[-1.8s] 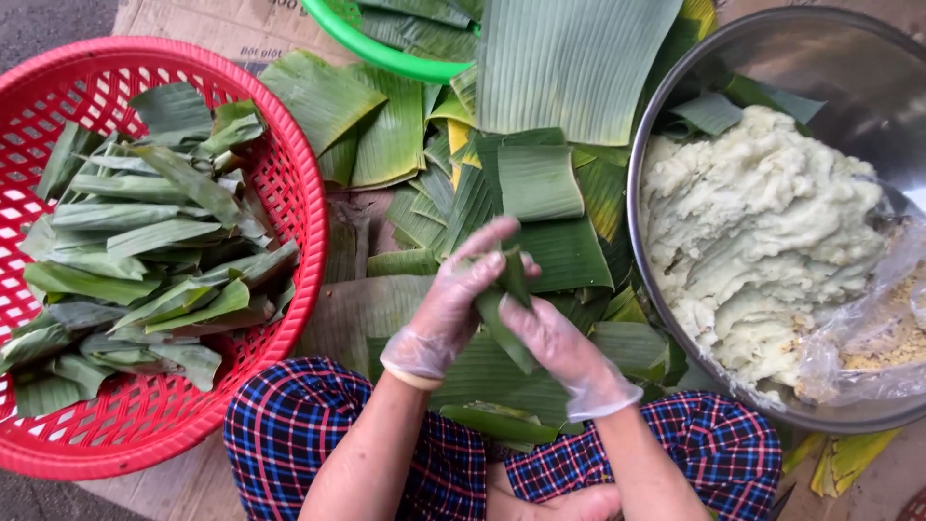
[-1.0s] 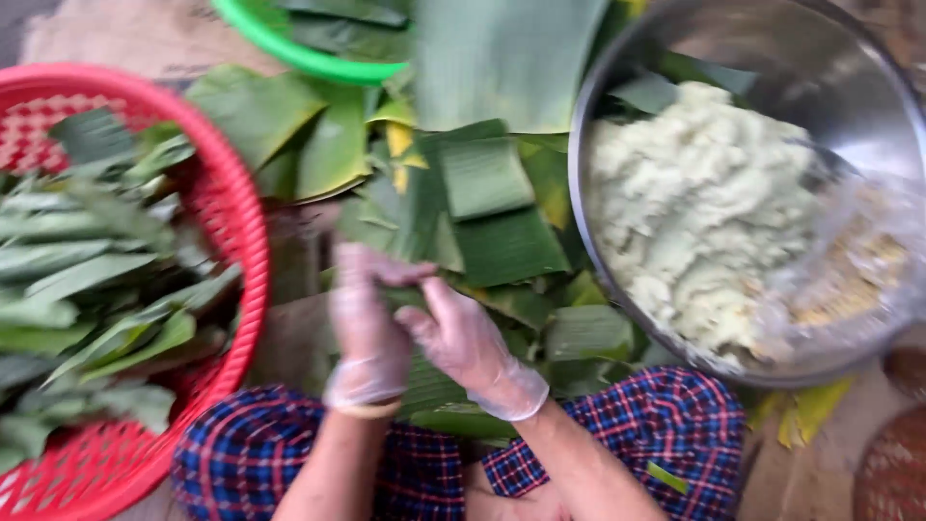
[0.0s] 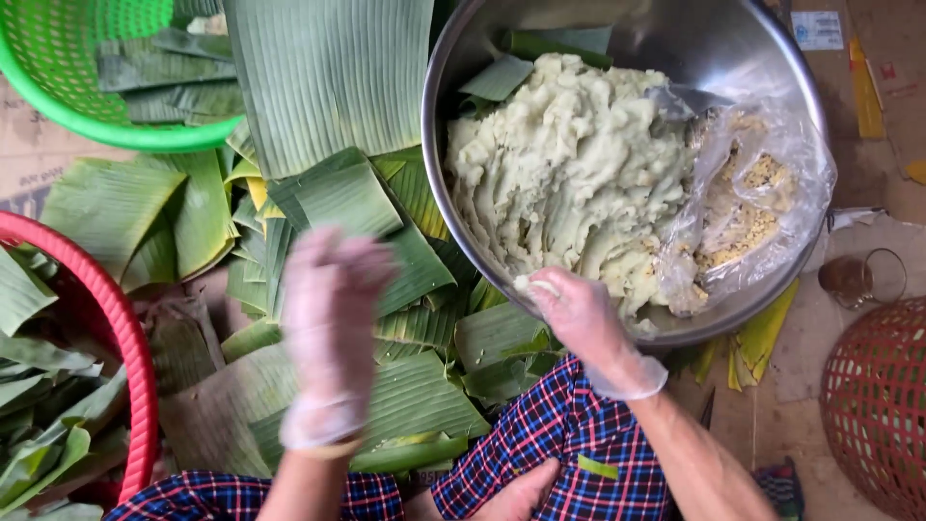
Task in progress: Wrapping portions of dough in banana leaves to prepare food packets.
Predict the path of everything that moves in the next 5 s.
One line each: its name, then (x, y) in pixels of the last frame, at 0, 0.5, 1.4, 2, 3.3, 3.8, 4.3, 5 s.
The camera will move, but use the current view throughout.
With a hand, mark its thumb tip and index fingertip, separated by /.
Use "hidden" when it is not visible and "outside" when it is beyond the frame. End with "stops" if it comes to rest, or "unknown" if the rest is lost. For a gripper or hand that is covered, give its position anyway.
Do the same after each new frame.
pale dough portion: (538, 288) (537, 220) (515, 207) (515, 203) (526, 206) (527, 214) (538, 215) (537, 215)
left hand: (341, 260)/(329, 223) (542, 197)/(550, 177) (520, 173)/(518, 189) (533, 192)/(525, 174) (510, 172)/(527, 174) (499, 169)/(528, 159) (516, 175)/(542, 163) (530, 183)/(535, 182)
right hand: (532, 287)/(524, 290) (531, 230)/(536, 216) (617, 183)/(619, 163) (597, 234)/(598, 201) (531, 212)/(526, 202) (545, 198)/(575, 174) (555, 228)/(549, 173) (532, 239)/(527, 220)

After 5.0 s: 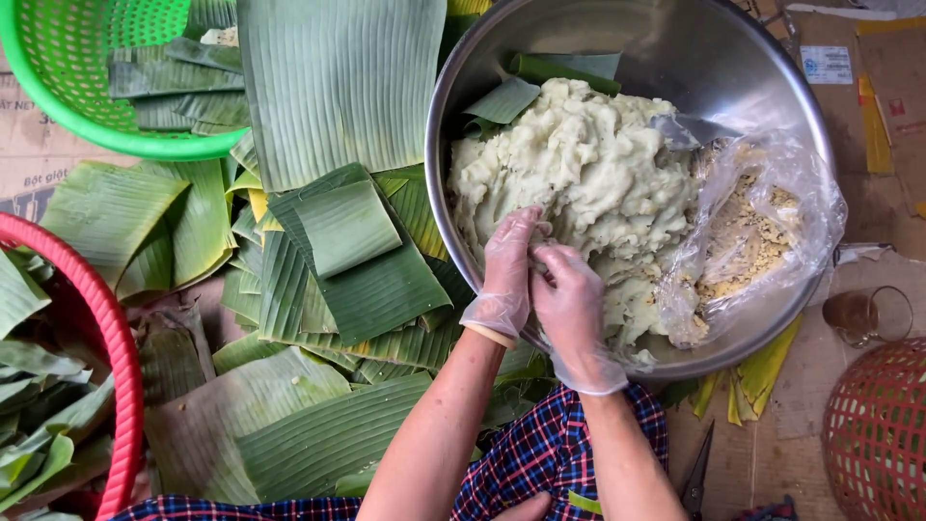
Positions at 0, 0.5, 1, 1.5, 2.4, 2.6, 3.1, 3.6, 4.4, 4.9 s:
dark green banana leaf piece: (379, 289) (379, 289) (380, 248) (321, 267) (289, 326) (255, 331) (276, 326) (247, 344) (316, 296) (302, 323)
small pale green banana leaf piece: (347, 227) (347, 227) (364, 195) (348, 219) stops
pale dough portion: (537, 243) (576, 268) (563, 292) (562, 280) (388, 350) hidden hidden hidden hidden hidden
left hand: (530, 211)/(536, 209) (540, 214)/(554, 188) (329, 175)/(334, 169) (325, 249)/(321, 197) (258, 346)/(265, 301) (194, 327)/(235, 279) (241, 295)/(290, 275) (222, 295)/(286, 286) (281, 301)/(275, 271) (273, 313)/(269, 312)
right hand: (530, 268)/(526, 249) (567, 237)/(583, 209) (583, 252)/(561, 238) (592, 243)/(564, 234) (390, 341)/(382, 274) (274, 336)/(247, 294) (324, 327)/(280, 285) (320, 354)/(270, 309) (331, 365)/(353, 350) (324, 346)/(332, 314)

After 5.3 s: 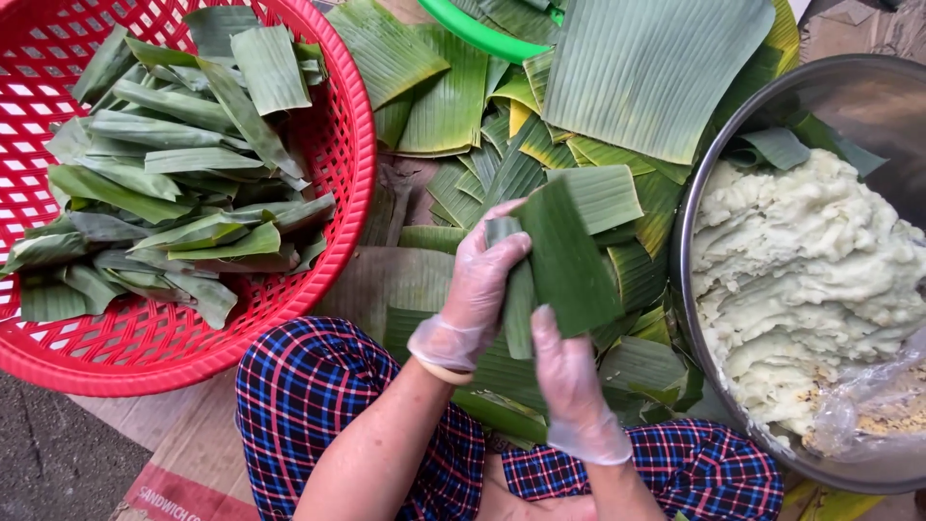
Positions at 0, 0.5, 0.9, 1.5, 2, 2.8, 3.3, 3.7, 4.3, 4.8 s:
dark green banana leaf piece: (554, 268) (549, 262) (526, 284) (521, 262) (516, 264) (303, 182) (337, 169) (365, 157) stops
pale dough portion: hidden hidden hidden hidden hidden hidden hidden (724, 401) (738, 317) (754, 326)
left hand: (526, 245)/(529, 207) (546, 248)/(526, 193) (509, 219)/(517, 204) (526, 232)/(529, 229) (497, 220)/(511, 202) (266, 229)/(295, 183) (449, 203)/(466, 180) (544, 241)/(547, 216) (748, 317)/(765, 294) (766, 301)/(767, 289)
right hand: (543, 317)/(542, 270) (559, 286)/(526, 295) (529, 307)/(516, 276) (520, 304)/(528, 274) (517, 304)/(524, 276) (725, 265)/(719, 235) (700, 353)/(682, 345) (713, 400)/(707, 386) (725, 342)/(726, 353) (791, 356)/(798, 334)

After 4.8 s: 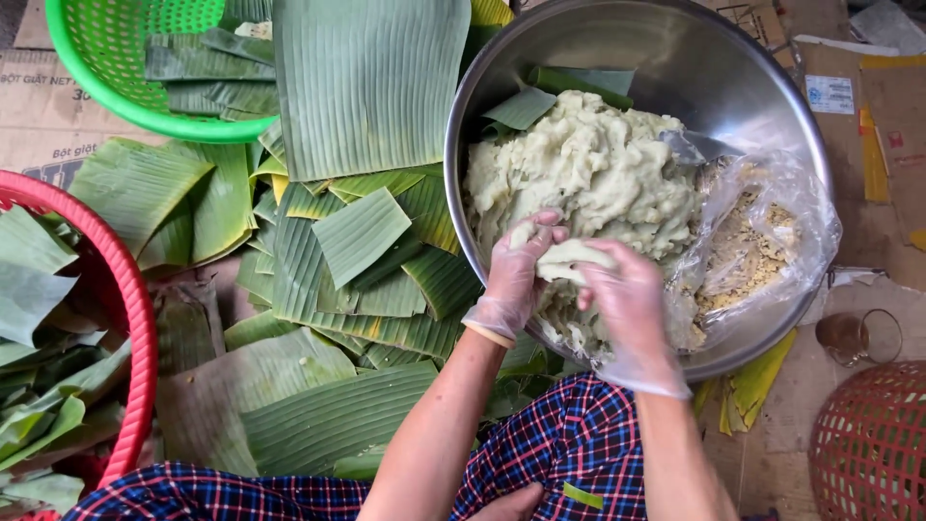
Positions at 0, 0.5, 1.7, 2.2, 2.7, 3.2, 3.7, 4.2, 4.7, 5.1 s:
pale dough portion: (547, 250) (545, 243) (531, 236) (526, 236) (551, 240) (566, 225) (543, 237) (544, 234) (549, 248) (561, 234)
pinch of yellow crumbly filling: hidden hidden hidden hidden hidden (751, 213) (556, 225) (554, 240) (551, 252) (563, 240)
left hand: (548, 224)/(551, 212) (537, 219)/(554, 216) (535, 217)/(540, 211) (538, 228)/(544, 213) (569, 236)/(569, 229) (589, 231)/(581, 210) (522, 208)/(542, 200) (531, 208)/(558, 213) (523, 214)/(554, 213) (532, 204)/(561, 204)
right hand: (578, 264)/(576, 242) (535, 252)/(532, 252) (609, 297)/(601, 274) (659, 285)/(649, 273) (718, 205)/(711, 206) (745, 232)/(746, 211) (559, 242)/(552, 229) (548, 247)/(536, 244) (751, 250)/(747, 243) (744, 220)/(736, 209)

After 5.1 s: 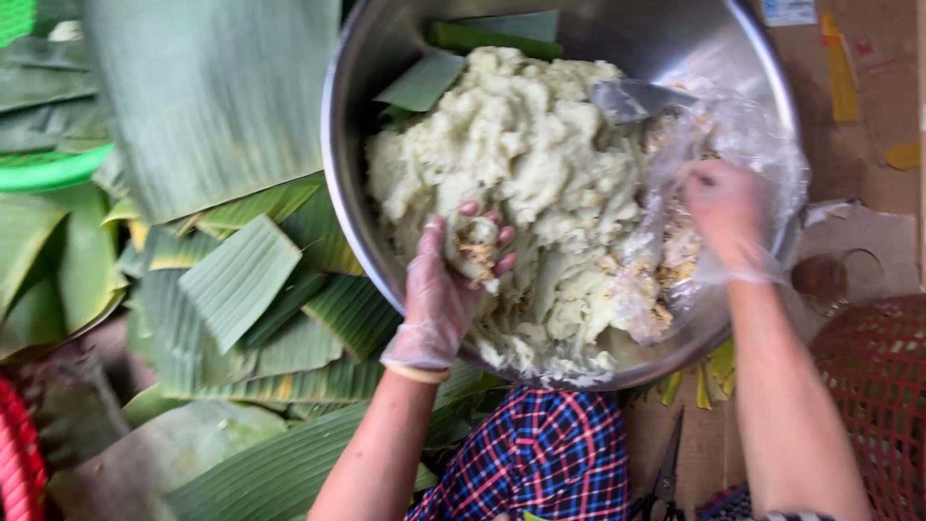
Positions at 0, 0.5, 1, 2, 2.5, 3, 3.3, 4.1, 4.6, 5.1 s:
small pale green banana leaf piece: (240, 281) (240, 281) (240, 281) (240, 281) (240, 281) (233, 269) (169, 383) (229, 393) (264, 358) (251, 371)
pale dough portion: (475, 246) (463, 258) (469, 276) (456, 261) (452, 281) (457, 299) (338, 413) (281, 381) (255, 366) (230, 384)
pinch of yellow crumbly filling: (477, 253) (462, 264) hidden hidden hidden hidden hidden hidden hidden hidden
left hand: (434, 217)/(469, 209) (427, 230)/(457, 214) (410, 230)/(446, 198) (446, 234)/(452, 225) (431, 223)/(453, 205) (238, 303)/(209, 277) (129, 428)/(145, 353) (157, 367)/(215, 334) (181, 352)/(246, 322) (150, 362)/(229, 340)
right hand: (696, 183)/(687, 170) (436, 278)/(488, 222) (475, 277)/(468, 236) (440, 284)/(442, 279) (439, 291)/(440, 245) (459, 279)/(449, 250) (338, 386)/(327, 346) (260, 390)/(194, 345) (257, 486)/(213, 444) (525, 403)/(543, 437)

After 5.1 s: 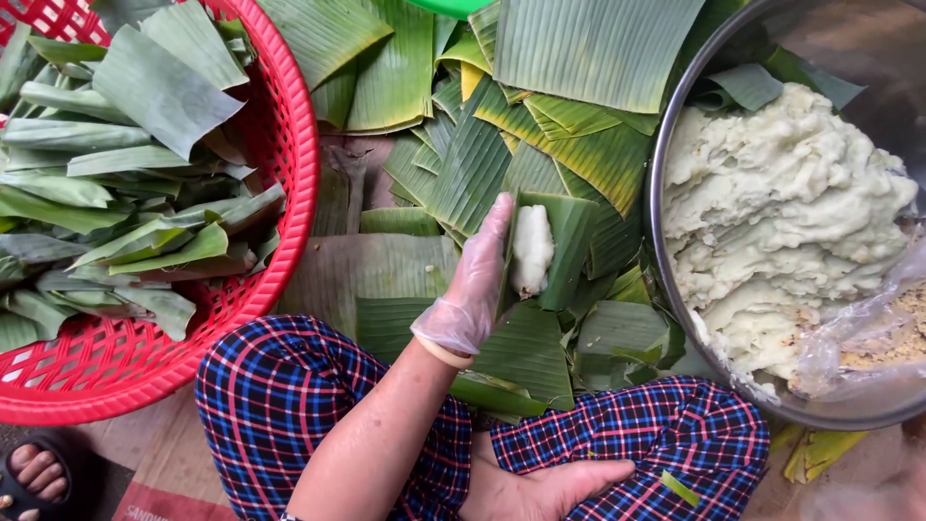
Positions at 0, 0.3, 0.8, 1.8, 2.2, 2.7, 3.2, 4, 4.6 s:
small pale green banana leaf piece: (553, 249) (539, 255) (524, 265) (518, 240) (541, 249) (551, 256) (548, 246) (558, 254) (552, 265)
pale dough portion: (531, 249) (525, 255) (533, 269) (502, 246) (521, 256) (533, 259) (537, 257) hidden hidden
left hand: (497, 197)/(538, 215) (487, 204)/(521, 198) (504, 208)/(533, 235) (462, 202)/(482, 213) (485, 205)/(502, 209) (495, 210)/(525, 215) (510, 206)/(532, 216) (532, 208)/(528, 226) (562, 245)/(551, 207)
right hand: (892, 381)/(906, 411) (622, 373)/(615, 348) (545, 223)/(550, 231) (680, 247)/(684, 226) (650, 279)/(634, 269) (689, 320)/(679, 298) (529, 283)/(544, 275) (559, 292)/(569, 240) (566, 281)/(551, 251)

